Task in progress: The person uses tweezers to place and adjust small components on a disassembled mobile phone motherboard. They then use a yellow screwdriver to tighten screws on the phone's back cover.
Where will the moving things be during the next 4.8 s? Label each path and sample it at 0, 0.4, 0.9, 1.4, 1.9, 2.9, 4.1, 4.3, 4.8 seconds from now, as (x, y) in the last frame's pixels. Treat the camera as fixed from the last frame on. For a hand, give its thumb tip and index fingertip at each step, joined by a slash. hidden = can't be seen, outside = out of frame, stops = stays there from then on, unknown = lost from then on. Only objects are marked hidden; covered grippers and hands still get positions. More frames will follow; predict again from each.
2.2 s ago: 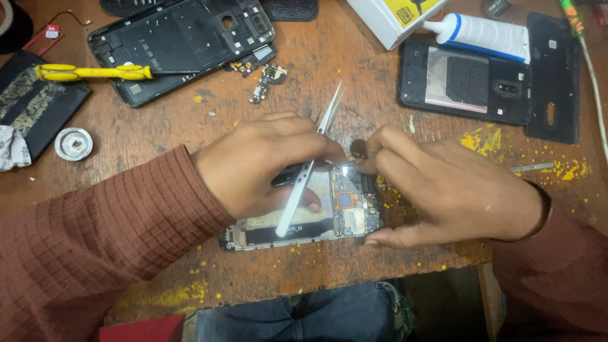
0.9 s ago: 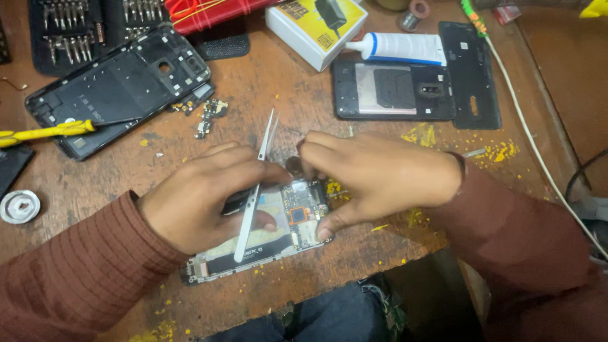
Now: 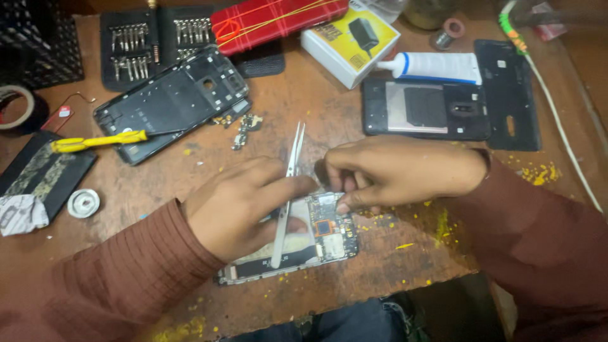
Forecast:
silver tweezers: (288, 195) (224, 193) (237, 227) (244, 251) (239, 243) (240, 236) (254, 245) stops
disassembled phone with exposed motherboard: (287, 239) (288, 240) (306, 248) (303, 250) (299, 255) (296, 257) (304, 249) stops
left hand: (295, 230)/(308, 189) (270, 178)/(287, 166) (274, 216)/(260, 208) (280, 230)/(263, 225) (274, 226)/(263, 216) (265, 231)/(261, 210) (283, 232)/(277, 218) (284, 230)/(281, 216) (284, 227)/(281, 220)
right hand: (339, 212)/(338, 191) (340, 205)/(334, 187) (331, 186)/(313, 183) (332, 191)/(315, 184) (328, 195)/(318, 187) (326, 200)/(317, 190) (351, 236)/(318, 188) stops

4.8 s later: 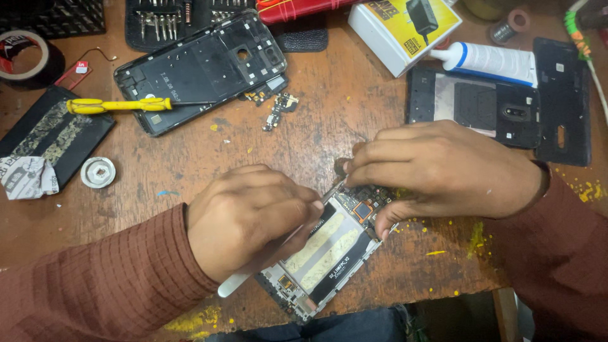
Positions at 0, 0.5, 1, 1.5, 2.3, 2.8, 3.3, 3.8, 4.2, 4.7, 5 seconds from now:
silver tweezers: (282, 237) (284, 247) (285, 244) (284, 246) (285, 254) (284, 255) (287, 252) (284, 253) (285, 253) (289, 256) (290, 256)
left hand: (312, 220)/(311, 213) (300, 241)/(314, 219) (313, 225)/(311, 215) (301, 244)/(314, 218) (298, 247)/(308, 222) (293, 255)/(311, 222) (292, 252)/(306, 224) (292, 250)/(306, 223) (291, 255)/(309, 223) (292, 252)/(308, 225) (290, 257)/(305, 228)
right hand: (381, 238)/(351, 182) (380, 239)/(345, 182) (380, 241)/(347, 192) (380, 241)/(346, 190) (380, 241)/(350, 183) (381, 240)/(353, 189) (378, 241)/(345, 200) (378, 239)/(345, 201) (382, 240)/(349, 194) (382, 243)/(351, 191) (381, 242)/(352, 190)

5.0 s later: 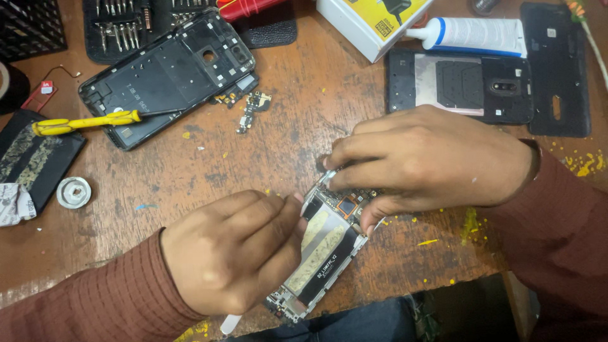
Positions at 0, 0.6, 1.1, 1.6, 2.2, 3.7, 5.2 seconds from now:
silver tweezers: (275, 255) (275, 256) (275, 254) (280, 250) (319, 196) (323, 198) (319, 203)
disassembled phone with exposed motherboard: (320, 244) (321, 245) (321, 245) (326, 252) (339, 252) (340, 247) (335, 247)
left hand: (276, 255)/(288, 225) (274, 254)/(289, 225) (273, 251)/(289, 225) (279, 260)/(293, 228) (282, 242)/(305, 214) (280, 228)/(299, 212) (287, 241)/(299, 220)
right hand: (369, 232)/(336, 181) (369, 230)/(336, 182) (368, 232)/(337, 182) (373, 237)/(344, 191) (385, 246)/(356, 201) (383, 240)/(357, 206) (377, 242)/(337, 197)

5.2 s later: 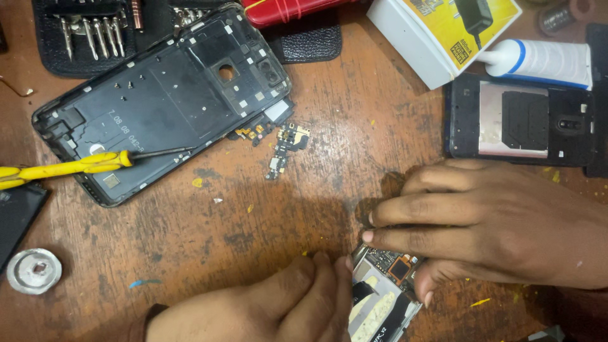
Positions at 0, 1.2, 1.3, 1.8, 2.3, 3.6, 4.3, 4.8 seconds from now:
left hand: (319, 305)/(334, 280) (322, 308)/(332, 276) (318, 304)/(333, 273) (312, 303)/(337, 270) (319, 308)/(334, 277) (312, 305)/(331, 277) (306, 311)/(325, 284) (301, 300)/(322, 276)

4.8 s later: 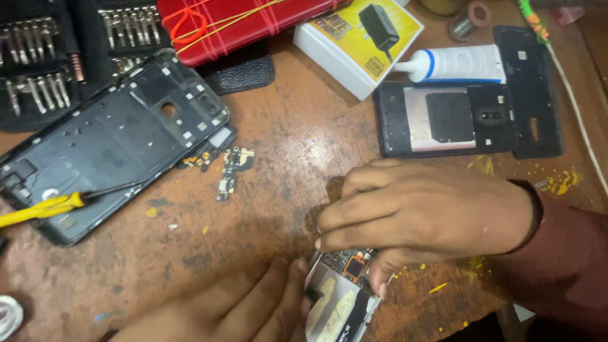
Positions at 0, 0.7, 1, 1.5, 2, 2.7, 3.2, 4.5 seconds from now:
silver tweezers: (313, 262) (262, 332) (259, 324) (269, 283) (273, 283) (275, 288) (267, 290) outside
disassembled phone with exposed motherboard: (333, 304) (323, 308) (324, 305) (321, 309) (321, 308) (319, 311) stops
left hand: (271, 308)/(289, 282) (271, 341)/(282, 304) (271, 321)/(297, 279) (284, 284)/(309, 236) (281, 287)/(310, 238) (282, 287)/(313, 240) (267, 296)/(307, 237) (296, 310)/(305, 286)
right hand: (378, 289)/(327, 240) (382, 289)/(318, 233) (381, 286)/(324, 228) (379, 284)/(339, 238) (376, 282)/(331, 236) (377, 287)/(331, 236) (377, 292)/(326, 240) (386, 292)/(336, 229)

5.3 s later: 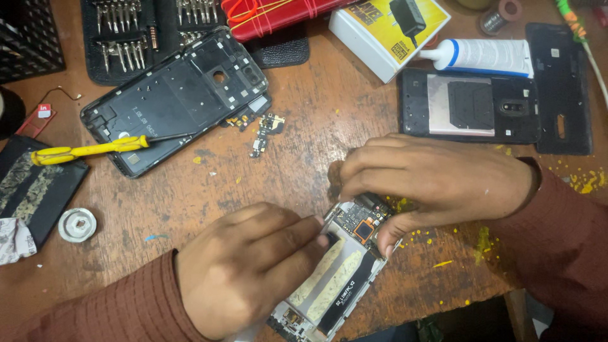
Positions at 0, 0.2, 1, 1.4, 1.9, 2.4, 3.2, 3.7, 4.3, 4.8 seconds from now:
silver tweezers: (287, 274) (287, 275) (326, 220) stops
left hand: (294, 278)/(319, 236) (296, 279)/(319, 234) (288, 294)/(315, 242) (287, 290)/(315, 239) (288, 291)/(314, 242) (286, 295)/(314, 240) (288, 288)/(314, 239) (287, 288)/(313, 241) (294, 275)/(313, 244) (297, 271)/(313, 243)
right hand: (391, 262)/(345, 203) (392, 262)/(341, 204) (388, 261)/(337, 207) (388, 262)/(339, 204) (352, 228)/(338, 201) (351, 215)/(336, 200) (349, 223)/(339, 199) (384, 259)/(338, 206) stops

